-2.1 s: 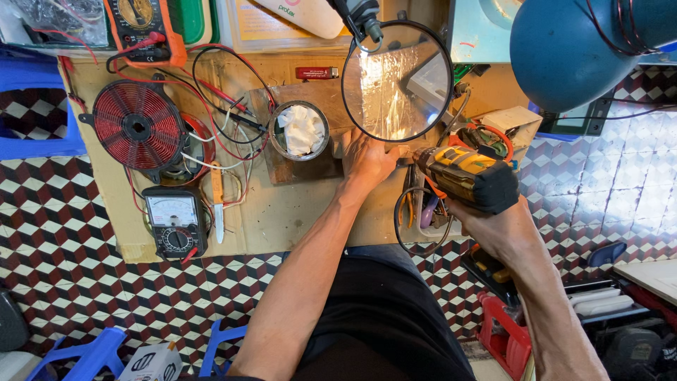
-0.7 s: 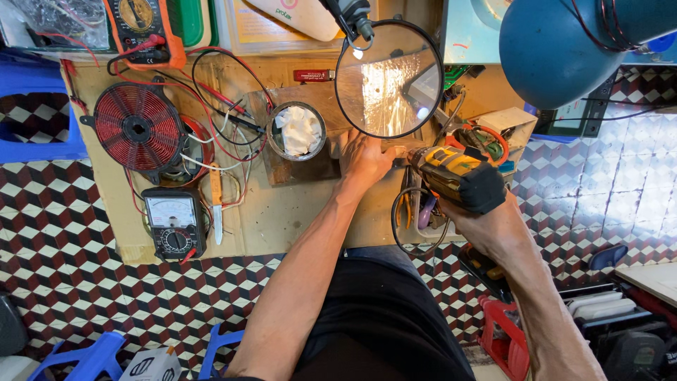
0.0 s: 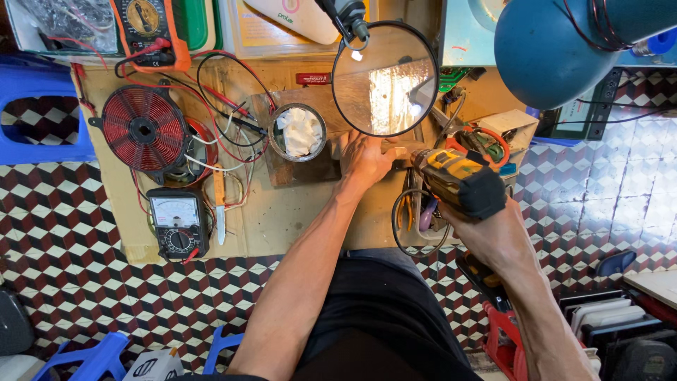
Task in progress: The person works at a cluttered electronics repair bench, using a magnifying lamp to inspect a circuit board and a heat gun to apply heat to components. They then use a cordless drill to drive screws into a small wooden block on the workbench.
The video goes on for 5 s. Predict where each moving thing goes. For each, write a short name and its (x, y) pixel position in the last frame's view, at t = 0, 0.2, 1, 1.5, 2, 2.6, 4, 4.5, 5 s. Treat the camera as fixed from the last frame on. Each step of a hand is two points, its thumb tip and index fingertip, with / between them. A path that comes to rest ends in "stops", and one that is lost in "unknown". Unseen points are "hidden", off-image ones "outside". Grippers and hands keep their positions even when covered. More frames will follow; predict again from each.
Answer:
yellow and black cordless drill: (460, 181) (496, 196) (477, 196) (478, 194) (475, 193) (464, 176) (476, 184) (520, 249) (528, 285)
left hand: (403, 151)/(393, 138) (402, 149)/(397, 139) (406, 151)/(398, 141) (404, 151)/(398, 140) (404, 150)/(397, 139) (402, 152)/(395, 139) (404, 152)/(392, 127) (400, 146)/(397, 145) (436, 159)/(438, 127)
right hand: (440, 203)/(451, 181) (465, 223)/(470, 209) (446, 217)/(442, 212) (447, 215)/(443, 213) (445, 214)/(443, 210) (441, 199)/(442, 183) (453, 213)/(461, 199) (477, 259)/(480, 243) (480, 286)/(480, 269)

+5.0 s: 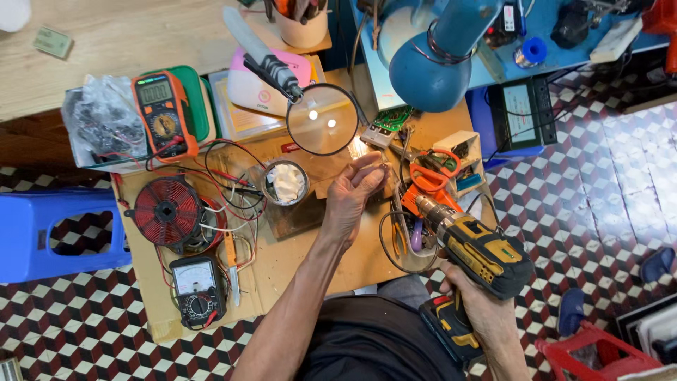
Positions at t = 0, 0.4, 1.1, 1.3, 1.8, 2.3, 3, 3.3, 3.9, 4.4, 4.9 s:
yellow and black cordless drill: (481, 252) (508, 226) (490, 210) (480, 211) (445, 212) (442, 214) (441, 216) (439, 216) (431, 242) (418, 230) (413, 236)
left hand: (378, 175)/(377, 157) (394, 176)/(395, 169) (375, 188)/(372, 183) (374, 194)/(370, 191) (367, 200)/(367, 201) (371, 202)/(371, 207) (375, 201)/(377, 212) (373, 202)/(375, 211) (374, 202)/(375, 211) (374, 205)/(375, 215) (375, 205)/(376, 219)
right hand: (446, 263)/(444, 252) (481, 249)/(475, 240) (468, 235)/(463, 224) (455, 232)/(450, 224) (428, 230)/(426, 225) (426, 230)/(424, 225) (424, 233)/(424, 231) (422, 233)/(421, 230) (440, 262)/(426, 246) (414, 241)/(412, 211) (413, 249)/(414, 209)

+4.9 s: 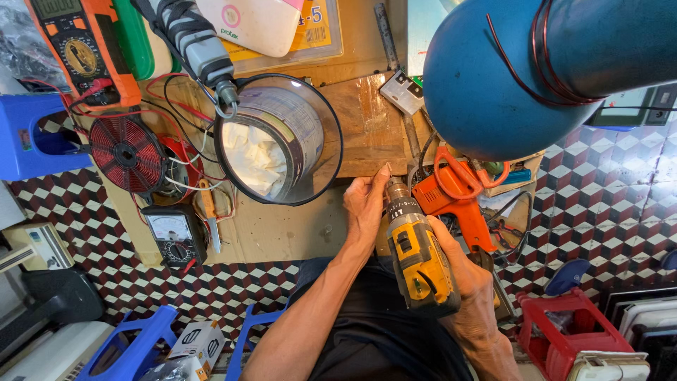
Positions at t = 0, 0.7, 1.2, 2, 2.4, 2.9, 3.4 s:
yellow and black cordless drill: (419, 256) (409, 260) (412, 259) (446, 237) (448, 241) (451, 235) (459, 229)
left hand: (387, 170)/(385, 184) (386, 171)/(385, 184) (387, 170)/(387, 181) (387, 172)/(390, 181) (389, 172)/(395, 174) (400, 191)/(402, 188) (397, 192)/(403, 189)
right hand: (414, 269)/(434, 218) (407, 272)/(428, 220) (407, 273)/(430, 218) (418, 266)/(424, 248) (413, 258)/(421, 245) (416, 257)/(421, 239) (424, 247)/(427, 235)

